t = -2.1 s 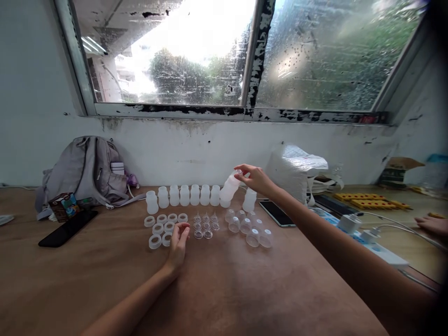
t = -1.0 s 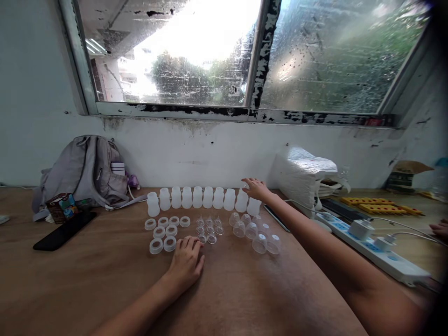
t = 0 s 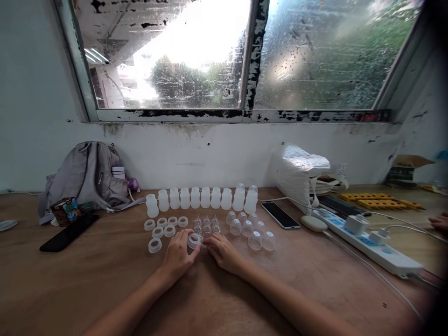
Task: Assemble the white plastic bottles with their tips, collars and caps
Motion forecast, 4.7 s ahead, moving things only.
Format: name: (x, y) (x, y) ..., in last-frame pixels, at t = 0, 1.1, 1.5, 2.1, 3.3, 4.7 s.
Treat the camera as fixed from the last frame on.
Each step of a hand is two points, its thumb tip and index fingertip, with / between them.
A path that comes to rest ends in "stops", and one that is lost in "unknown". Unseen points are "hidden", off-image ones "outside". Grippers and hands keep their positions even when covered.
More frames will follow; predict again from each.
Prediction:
white screw collar: (194, 241) (198, 252) (200, 251) (201, 250) (196, 249) (192, 249)
clear pointed bottle tip: (204, 243) (201, 251) (205, 250) (207, 250) (203, 249) (198, 248)
left hand: (198, 244)/(196, 235) (205, 262)/(202, 248) (210, 262)/(204, 246) (209, 260)/(202, 251) (201, 248)/(197, 251) (194, 255)/(202, 245)
right hand: (209, 247)/(203, 246) (201, 254)/(200, 249) (209, 249)/(210, 253) (210, 249)/(213, 258) (207, 250)/(217, 263) (214, 222)/(215, 223)

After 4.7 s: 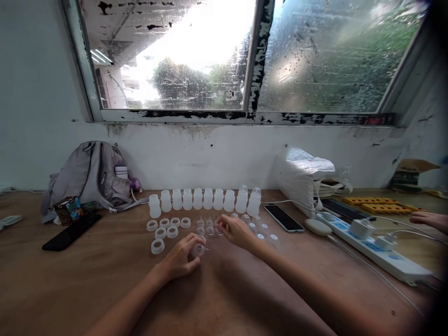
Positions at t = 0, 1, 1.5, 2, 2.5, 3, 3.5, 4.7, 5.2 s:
white plastic bottle body: (229, 201) (221, 217) (213, 237) (214, 240) (217, 241) (217, 241) (217, 243) (211, 249) (212, 263)
white screw collar: (197, 250) (192, 232) (194, 232) (199, 236) (202, 238) (202, 240) (202, 238) (200, 238) (199, 241)
clear pointed bottle tip: (203, 249) hidden hidden hidden hidden hidden hidden (195, 230) (190, 230)
left hand: (198, 257)/(206, 246) (190, 229)/(191, 227) (190, 229)/(194, 230) (193, 231)/(194, 235) (198, 238)/(196, 235) (198, 238)/(196, 242) (198, 240)/(198, 235) (198, 233)/(206, 229) (205, 229)/(207, 233)
right hand: (218, 223)/(218, 224) (227, 208)/(225, 208) (212, 243)/(216, 220) (220, 247)/(211, 229) (222, 249)/(212, 229) (225, 248)/(213, 230) (219, 253)/(212, 238) (209, 261)/(207, 245) (207, 262)/(203, 252)

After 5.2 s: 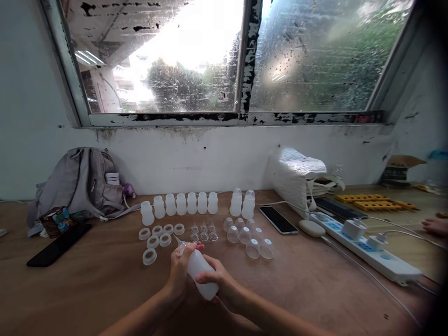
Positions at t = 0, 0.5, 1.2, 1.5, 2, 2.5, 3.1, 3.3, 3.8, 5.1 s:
white plastic bottle body: (203, 276) (193, 248) (190, 253) (191, 251) (190, 251) (190, 254) (219, 194) (222, 198) (223, 201) (223, 207)
white screw collar: (189, 254) (191, 227) (199, 238) (202, 238) (200, 239) (198, 238) (223, 187) (226, 191) (225, 194) (224, 197)
white screw collar: (165, 240) (165, 240) (165, 240) (165, 240) (165, 240) (165, 240) (165, 240) (165, 240) hidden (190, 242)
clear pointed bottle tip: (180, 243) (191, 217) (203, 232) (207, 231) (205, 232) (202, 231) hidden hidden hidden hidden
clear dome cap: (233, 234) (230, 229) (221, 220) (209, 232) (206, 235) (202, 232) (226, 184) (227, 188) (226, 190) (225, 193)
left hand: (195, 241)/(197, 245) (200, 235)/(198, 230) (200, 249)/(199, 242) (201, 249)/(201, 244) (201, 247)/(202, 245) (200, 247)/(200, 242) (189, 240)/(191, 236) (186, 246)/(189, 245) (175, 235)/(179, 233) (193, 249)/(194, 235)
right hand: (196, 277)/(193, 265) (225, 226)/(221, 228) (223, 212)/(220, 210) (214, 220)/(210, 221) (207, 223)/(208, 228) (201, 222)/(204, 227) (224, 184)/(222, 181) (226, 189)/(224, 186) (225, 191)/(223, 188) (198, 253)/(199, 249)

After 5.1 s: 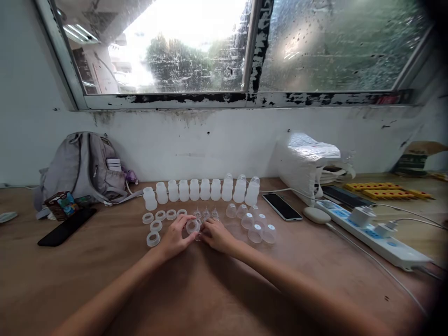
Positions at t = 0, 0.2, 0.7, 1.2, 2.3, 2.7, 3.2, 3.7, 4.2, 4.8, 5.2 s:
white plastic bottle body: (216, 189) (216, 189) (216, 189) (216, 189) (216, 189) (216, 189) (216, 189) (216, 189) (217, 191) (211, 226) (211, 230)
white screw collar: (193, 226) (198, 234) (199, 244) (196, 244) (193, 239) (193, 244) (196, 246) (190, 245) (183, 227) (186, 228) (192, 234)
clear pointed bottle tip: (199, 236) (199, 238) (201, 245) (201, 246) (200, 242) (201, 247) (200, 248) (193, 247) hidden hidden hidden
left hand: (195, 232)/(197, 219) (201, 241)/(202, 225) (205, 252)/(205, 237) (204, 252)/(203, 236) (196, 241)/(198, 241) (197, 252)/(200, 241) (198, 253)/(202, 238) (195, 244)/(195, 238) (181, 222)/(184, 221) (181, 223)/(183, 231) (188, 229)/(189, 231)
right hand: (201, 236)/(201, 232) (205, 244)/(202, 238) (209, 238)/(205, 235) (206, 239)/(207, 242) (208, 243)/(209, 250) (208, 242)/(210, 248) (207, 244)/(204, 238) (217, 206)/(214, 196) (218, 191)/(217, 188) (204, 239)/(208, 222) (209, 243)/(204, 225)

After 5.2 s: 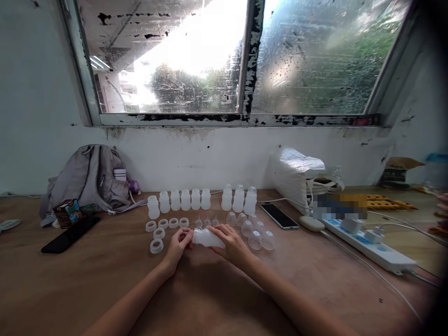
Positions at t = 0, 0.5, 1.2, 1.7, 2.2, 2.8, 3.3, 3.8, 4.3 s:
white plastic bottle body: (213, 238) (213, 242) (206, 263) (216, 274) (207, 255) (194, 253) (189, 260) (186, 265) (184, 265)
white screw collar: (197, 236) (199, 235) (194, 246) (198, 250) (201, 232) (200, 233) (203, 246) (203, 259) (201, 261)
clear pointed bottle tip: hidden hidden (185, 238) (188, 239) (199, 221) (204, 223) (211, 240) (210, 255) (209, 257)
clear dome cap: (232, 218) (232, 218) (232, 218) (232, 218) (232, 218) (228, 217) (214, 240) (211, 255) (209, 259)
left hand: (193, 232)/(194, 235) (196, 233)/(196, 229) (199, 237)/(200, 238) (204, 245)/(205, 245) (205, 241)/(209, 237) (199, 242)/(201, 239) (198, 259)/(201, 248) (195, 265)/(194, 257) (194, 267)/(190, 257)
right hand: (212, 247)/(208, 229) (209, 249)/(208, 237) (200, 261)/(200, 248) (213, 249)/(205, 274) (208, 247)/(204, 238) (232, 215)/(230, 209) (223, 241)/(219, 233) (218, 258)/(213, 247) (213, 264)/(211, 254)

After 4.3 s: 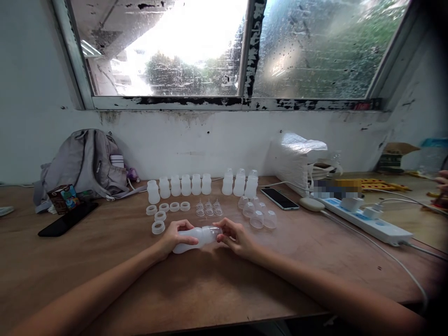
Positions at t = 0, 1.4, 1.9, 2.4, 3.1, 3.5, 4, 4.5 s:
white plastic bottle body: (188, 240) (215, 184) stops
white screw collar: (205, 235) (216, 176) stops
white screw collar: (158, 228) (158, 228) (167, 227) (176, 227) (185, 225) (191, 225) (196, 237) (199, 241)
clear pointed bottle tip: (218, 212) (218, 212) (218, 212) (218, 212) (218, 212) (200, 236) (198, 247) (200, 242)
clear dome cap: (214, 233) (218, 171) stops
left hand: (198, 241)/(194, 233) (194, 228)/(195, 222) (174, 219)/(169, 213) (185, 229)/(184, 220) (185, 232)/(191, 222) (188, 232)/(190, 226) (194, 246)/(199, 234) (199, 236)/(199, 237)
right hand: (218, 238)/(215, 230) (217, 172)/(217, 168) (217, 171)/(217, 168) (217, 170)/(217, 164) (221, 216)/(214, 210) (207, 247)/(196, 240) (212, 240)/(205, 241) (208, 249)/(200, 236)

